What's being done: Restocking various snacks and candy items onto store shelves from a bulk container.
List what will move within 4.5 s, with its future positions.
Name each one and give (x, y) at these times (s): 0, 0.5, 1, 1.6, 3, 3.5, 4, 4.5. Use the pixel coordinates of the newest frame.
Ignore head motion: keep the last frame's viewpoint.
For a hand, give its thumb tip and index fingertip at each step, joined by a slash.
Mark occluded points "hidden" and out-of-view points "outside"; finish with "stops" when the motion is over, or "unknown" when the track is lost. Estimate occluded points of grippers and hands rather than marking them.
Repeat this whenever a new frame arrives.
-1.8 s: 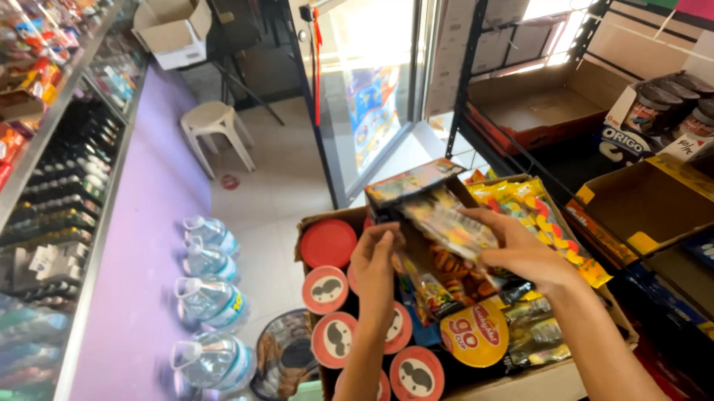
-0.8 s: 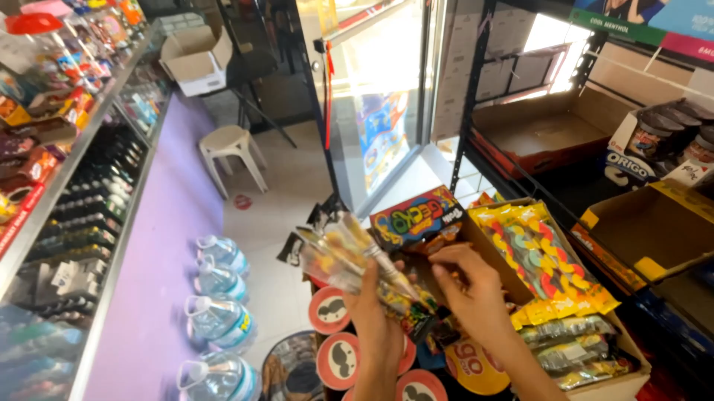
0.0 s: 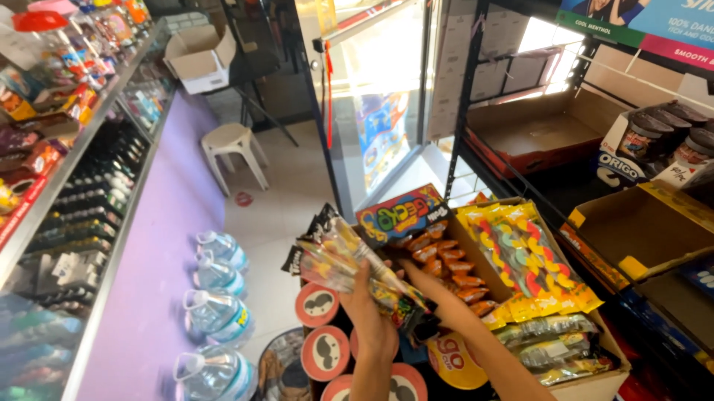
bunch of clear and black gummy packets: (357, 270) (361, 268) (468, 310) (555, 385) (538, 340) (555, 323) (586, 319) (548, 343)
clear and black gummy packet: hidden (418, 267) (536, 264) (553, 343) hidden hidden hidden hidden
left hand: (366, 264)/(363, 255) (361, 262)/(367, 253) (449, 305)/(455, 296) (534, 386)/(521, 366) (543, 353)/(529, 340) (546, 341)/(527, 319) (583, 336)/(573, 320) (530, 346)/(517, 328)
right hand: (402, 265)/(389, 271) (427, 269)/(416, 258) (554, 274)/(544, 259) (557, 338)/(552, 332) (556, 347)/(542, 344) (577, 346)/(569, 308) (603, 309)/(598, 299) (559, 359)/(552, 352)

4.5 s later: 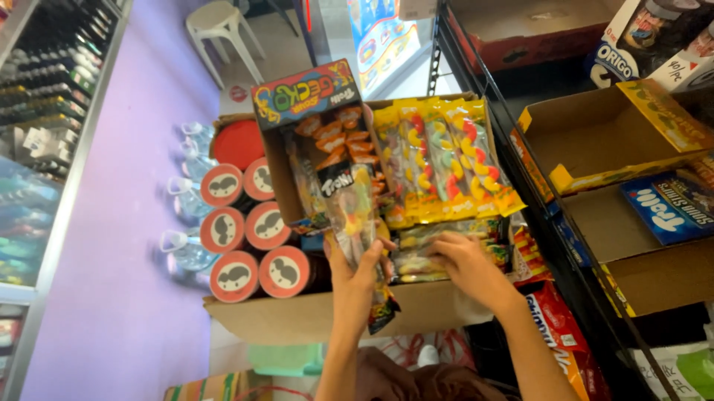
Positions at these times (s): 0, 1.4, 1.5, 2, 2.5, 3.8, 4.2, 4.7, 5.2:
Trolli Sour Gecko display box: (321, 145) (321, 145) (321, 145) (321, 145) (321, 145) (321, 145) (321, 145) (336, 154) (341, 155)
bunch of clear and black gummy packets: (357, 234) (362, 234) (379, 239) (438, 240) (436, 245) (468, 253) stops
left hand: (376, 241)/(375, 224) (364, 236)/(373, 220) (379, 235)/(385, 222) (441, 235)/(438, 234) (439, 263)/(443, 237) (451, 216)/(446, 174) (301, 180)/(304, 171) (281, 182)/(286, 153) (274, 187)/(267, 156)
right hand: (436, 260)/(432, 253) (440, 242)/(433, 234) (433, 251)/(432, 235) (462, 235)/(455, 214) (452, 229)/(442, 217) (449, 169)/(437, 153) (318, 186)/(300, 156) (310, 199)/(299, 163) (318, 201)/(323, 187)

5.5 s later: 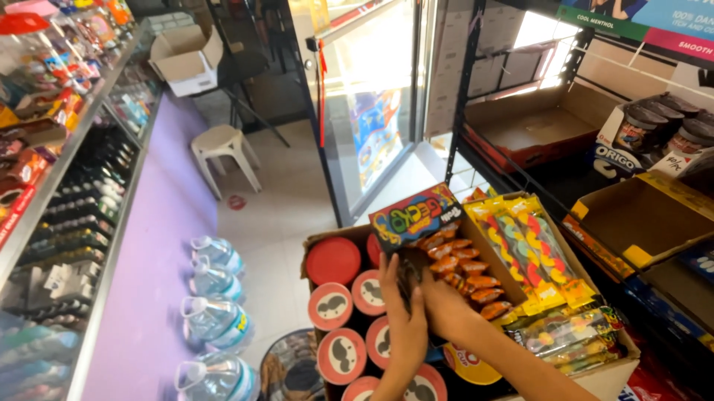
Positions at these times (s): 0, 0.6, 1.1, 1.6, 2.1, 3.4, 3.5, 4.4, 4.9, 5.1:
clear and black gummy packet: (411, 273) (446, 280) (582, 288) (587, 302) (595, 304) (600, 314) (600, 314) hidden hidden hidden
left hand: (416, 288)/(394, 256) (430, 286)/(399, 251) (556, 297)/(572, 267) (581, 335)/(578, 309) (580, 337)/(570, 299) (592, 350)/(590, 311) (607, 351)/(603, 318) (421, 285)/(379, 266) (404, 280)/(401, 273) (385, 280)/(396, 282)
right hand: (418, 304)/(408, 275) (485, 302)/(446, 278) (634, 294)/(606, 286) (612, 303)/(610, 284) (623, 306)/(626, 283) (610, 308)/(613, 299) (609, 300)/(610, 292) (477, 301)/(444, 255) (462, 254)/(456, 244) (466, 248)/(467, 244)

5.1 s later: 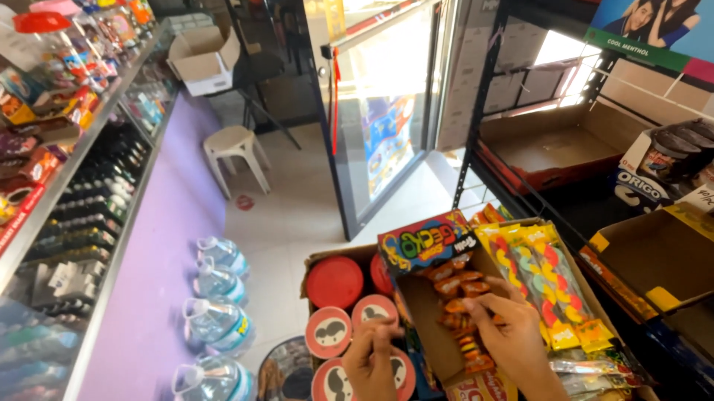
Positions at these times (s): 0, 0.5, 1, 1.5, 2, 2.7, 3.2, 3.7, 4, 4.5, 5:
Trolli Sour Gecko display box: (444, 292) (459, 298) (465, 313) (455, 335) outside outside (372, 393) (370, 384) stops
handful of orange-wrapped burger gummies: hidden (475, 314) (475, 337) (514, 354) outside outside outside hidden hidden hidden hidden
handful of orange-wrapped burger gummies: hidden hidden hidden hidden outside outside outside (399, 389) (398, 383) (404, 387) (406, 384)
left hand: (382, 329)/(394, 332) (436, 348)/(394, 291) (445, 353)/(400, 296) outside/(392, 345) outside outside outside outside outside outside outside
right hand: (472, 305)/(473, 301) (464, 341)/(449, 327) (470, 349)/(463, 323) (504, 370)/(507, 344) outside outside outside outside outside outside/(511, 392) outside

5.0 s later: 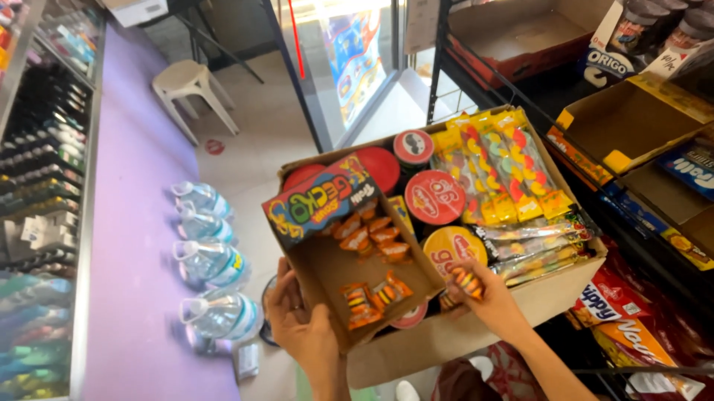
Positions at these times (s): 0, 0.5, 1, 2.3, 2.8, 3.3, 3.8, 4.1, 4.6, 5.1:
handful of orange-wrapped burger gummies: (463, 285) (468, 282) (445, 302) hidden hidden hidden hidden hidden hidden hidden
handful of orange-wrapped burger gummies: (374, 236) (376, 239) (374, 238) (371, 239) (469, 227) (468, 291) (448, 305) (448, 303) (444, 300) (451, 290)
right hand: (453, 287)/(453, 269) (457, 288)/(453, 265) (457, 294)/(446, 273) (387, 284)/(353, 272) (470, 248)/(461, 214) (474, 286)/(463, 269) (444, 303)/(438, 287) (454, 291)/(444, 286) (439, 296)/(444, 282) (449, 291)/(452, 278)

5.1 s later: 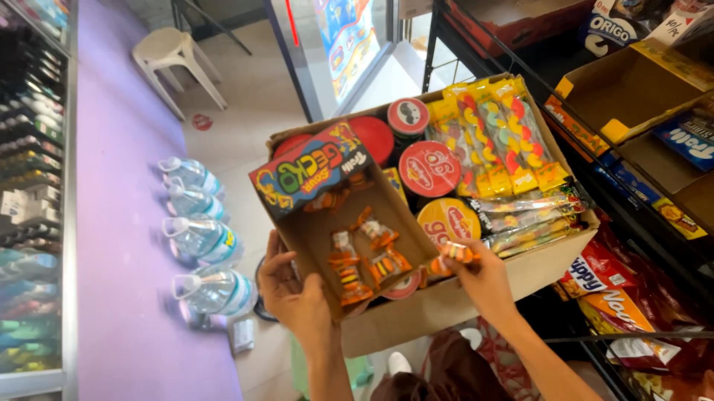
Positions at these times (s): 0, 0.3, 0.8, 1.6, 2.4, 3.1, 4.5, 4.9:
handful of orange-wrapped burger gummies: (448, 260) (438, 272) hidden hidden hidden hidden hidden hidden
handful of orange-wrapped burger gummies: (367, 258) (367, 258) (367, 261) (358, 277) (495, 227) (459, 244) (472, 255) (468, 249)
right hand: (447, 260)/(450, 247) (445, 283)/(437, 259) (457, 214)/(458, 202) (374, 279)/(355, 274) (484, 228)/(480, 225) (449, 247)/(449, 250) (456, 249)/(457, 244) (459, 255)/(458, 256)

